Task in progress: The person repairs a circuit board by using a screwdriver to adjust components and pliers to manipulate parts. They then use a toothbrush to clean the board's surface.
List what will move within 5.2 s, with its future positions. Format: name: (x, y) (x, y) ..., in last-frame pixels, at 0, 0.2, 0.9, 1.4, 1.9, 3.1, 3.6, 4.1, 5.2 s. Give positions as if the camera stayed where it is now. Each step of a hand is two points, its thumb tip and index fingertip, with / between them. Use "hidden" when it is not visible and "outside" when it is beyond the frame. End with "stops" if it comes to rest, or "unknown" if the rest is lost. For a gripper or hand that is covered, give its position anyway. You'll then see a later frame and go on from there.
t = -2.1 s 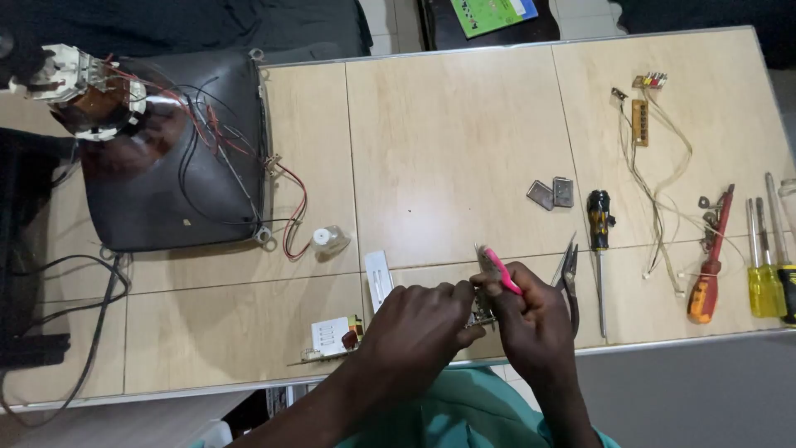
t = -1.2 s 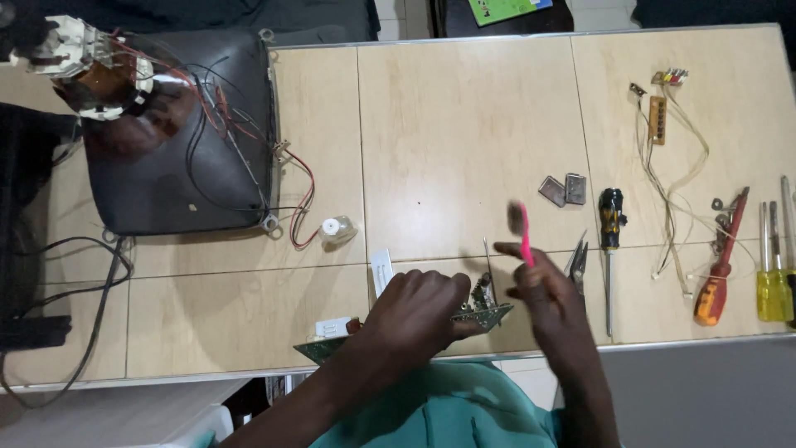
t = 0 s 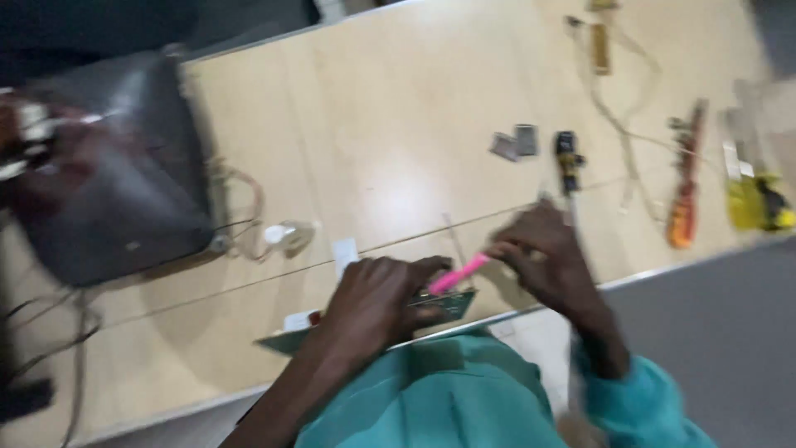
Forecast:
pink toothbrush: (478, 264) (565, 209) (489, 252) (531, 192) (499, 215) stops
large circuit board with heat sinks: (371, 314) (362, 314) (352, 326) (349, 322) (359, 320) (359, 345) stops
thin metal rod: (456, 245) (456, 245) (456, 245) (456, 245) (464, 249) (569, 258) (536, 288) (532, 289) (507, 313)
left hand: (445, 318)/(447, 270) (435, 311)/(436, 255) (430, 288)/(413, 218) (427, 287)/(406, 224) (432, 285)/(408, 224) (452, 310)/(433, 249) (451, 316)/(433, 249) (446, 315)/(431, 250) (445, 322)/(435, 260)
right hand: (489, 247)/(488, 253) (587, 200)/(583, 206) (491, 253)/(494, 248) (550, 206)/(537, 200) (475, 243)/(472, 239) (505, 270)/(483, 272) (451, 275)/(446, 276) (461, 274)/(460, 276) (459, 294)/(443, 296)

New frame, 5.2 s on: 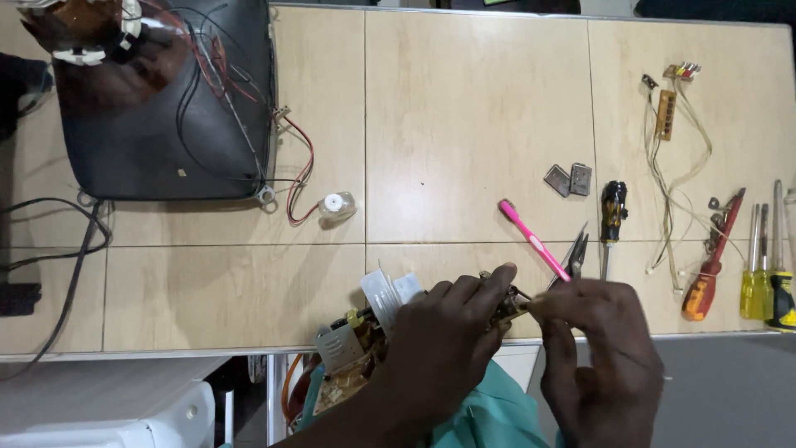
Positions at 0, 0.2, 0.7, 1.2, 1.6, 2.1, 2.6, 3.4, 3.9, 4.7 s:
thin metal rod: (595, 336) (592, 331) (596, 326) (602, 330) (596, 325) (757, 308) (690, 324) (598, 313) (575, 320) (617, 318)
right hand: (558, 307)/(540, 305) (554, 303)/(534, 313) (532, 317)/(538, 305) (539, 296)/(553, 293) (544, 293)/(553, 307) (687, 283)/(700, 322) (571, 310)/(588, 313) (529, 285)/(541, 295) (527, 298)/(534, 304) (536, 292)/(554, 313)

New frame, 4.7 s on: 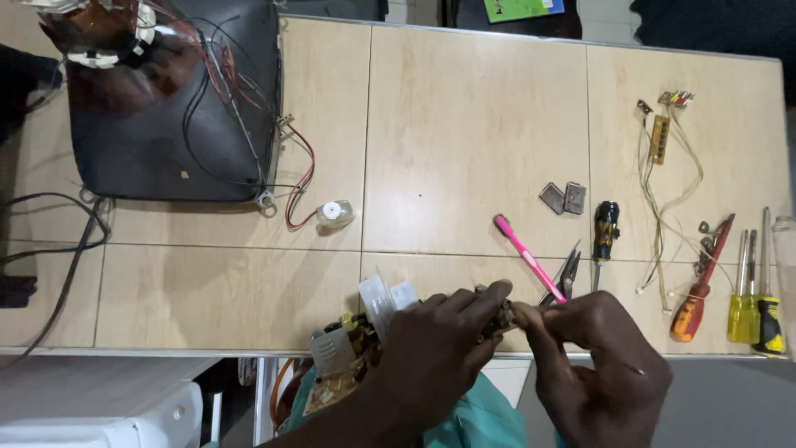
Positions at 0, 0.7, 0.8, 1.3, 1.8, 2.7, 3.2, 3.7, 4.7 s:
thin metal rod: (587, 341) (570, 350) (572, 354) (633, 341) (603, 336) (593, 344) (589, 346) (631, 370) (598, 352)
left hand: (498, 342)/(508, 285) (495, 344)/(514, 292) (491, 351)/(517, 297) (496, 345)/(522, 289) (490, 341)/(517, 288) (500, 348)/(515, 300) (495, 345)/(514, 294) stops
right hand: (523, 310)/(540, 331) (553, 340)/(537, 333) (544, 352)/(536, 343) (579, 304)/(588, 333) (563, 316)/(573, 317) (554, 319)/(549, 321) (551, 324)/(540, 330) (603, 350)/(603, 366) (567, 331)/(553, 332)

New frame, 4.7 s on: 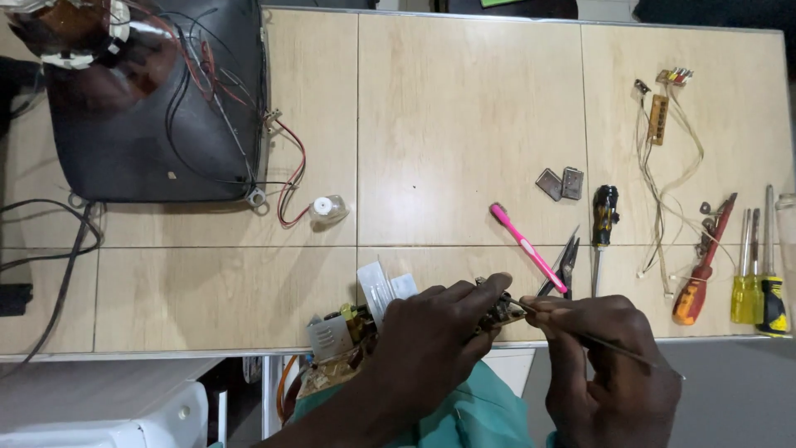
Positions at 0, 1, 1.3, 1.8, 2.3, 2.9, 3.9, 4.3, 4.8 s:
large circuit board with heat sinks: (408, 336) (405, 339) (409, 334) (405, 339) (412, 327) (423, 326) (421, 323) (425, 321) (440, 319)
thin metal rod: (595, 339) (584, 322) (575, 320) (650, 382) (600, 293) (611, 319) (575, 356) (584, 288) (568, 284)
left hand: (493, 337)/(508, 277) (489, 338)/(506, 281) (493, 336)/(507, 282) (492, 334)/(498, 273) (495, 329)/(503, 274) (494, 328)/(507, 274) (491, 321)/(495, 267) (493, 323)/(497, 270) (505, 319)/(503, 273)
right hand: (562, 319)/(548, 320) (542, 311)/(533, 324) (545, 312)/(535, 313) (589, 353)/(567, 323) (573, 288)/(579, 293) (564, 301)/(571, 303) (559, 327)/(551, 331) (577, 283)/(567, 292) (558, 279)/(545, 289)

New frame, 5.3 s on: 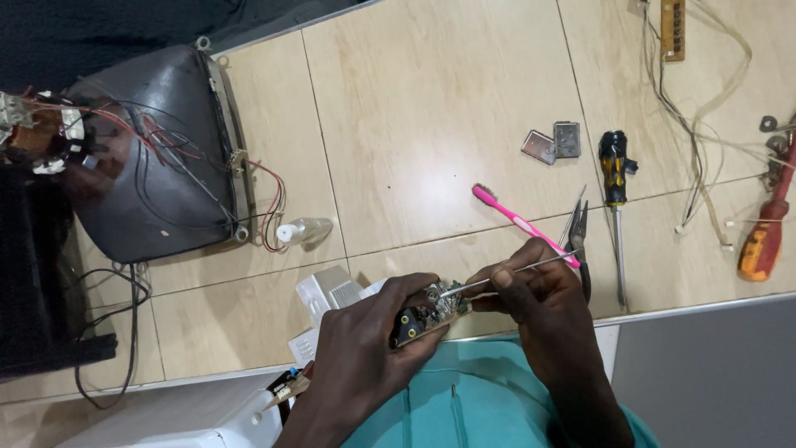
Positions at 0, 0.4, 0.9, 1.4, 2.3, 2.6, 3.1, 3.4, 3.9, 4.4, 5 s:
large circuit board with heat sinks: (368, 337) (374, 341) (385, 342) (385, 337) (382, 342) (376, 345) (371, 344) (377, 341) (390, 331) (381, 323) (373, 323)
thin metal rod: (510, 273) (487, 275) (483, 277) (532, 285) (500, 295) (524, 309) (531, 336) (554, 302) (532, 282) (517, 271) (528, 297)
left hand: (445, 324)/(432, 277) (455, 337)/(445, 289) (454, 355)/(455, 307) (459, 340)/(452, 296) (453, 347)/(452, 301) (453, 343)/(449, 295) (444, 354)/(449, 305) (453, 342)/(443, 297) (461, 333)/(439, 287) (462, 328)/(443, 294) (449, 334)/(438, 286)
right hand: (495, 272)/(473, 284) (485, 277)/(486, 283) (484, 284)/(483, 288) (504, 291)/(526, 303) (491, 298)/(514, 305) (485, 307)/(510, 318) (487, 320)/(494, 341) (526, 296)/(544, 305) (510, 287)/(519, 291) (494, 280)/(514, 282) (490, 295)/(499, 300)

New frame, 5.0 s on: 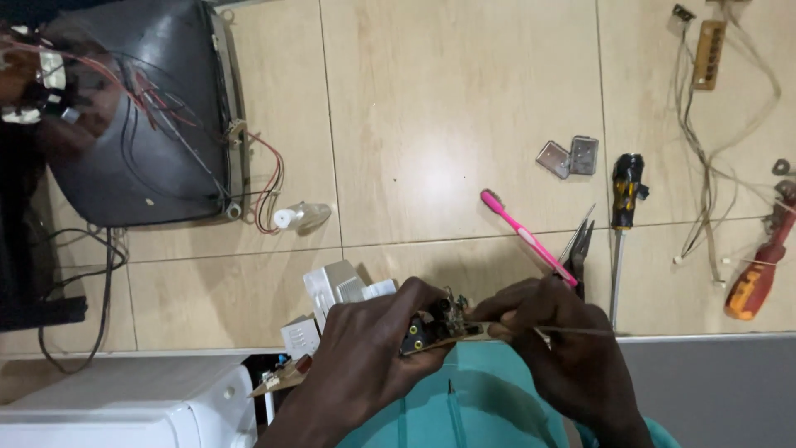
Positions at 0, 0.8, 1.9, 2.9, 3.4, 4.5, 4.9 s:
large circuit board with heat sinks: (371, 331) (364, 338) (357, 362) (351, 361) (354, 366) (356, 370) (357, 363)
thin metal rod: (537, 329) (620, 288) outside (497, 409) (523, 435) outside (469, 305)
left hand: (448, 351)/(441, 300) (447, 358)/(443, 311) (444, 360)/(444, 315) (444, 366)/(442, 314) (445, 375)/(441, 325) (445, 384)/(450, 330) (448, 368)/(447, 303)
right hand: (499, 320)/(507, 326) (588, 283)/(602, 298) (455, 417)/(448, 424) (467, 370)/(470, 380) (475, 366)/(481, 380) (572, 381)/(596, 421) (477, 317)/(490, 319)

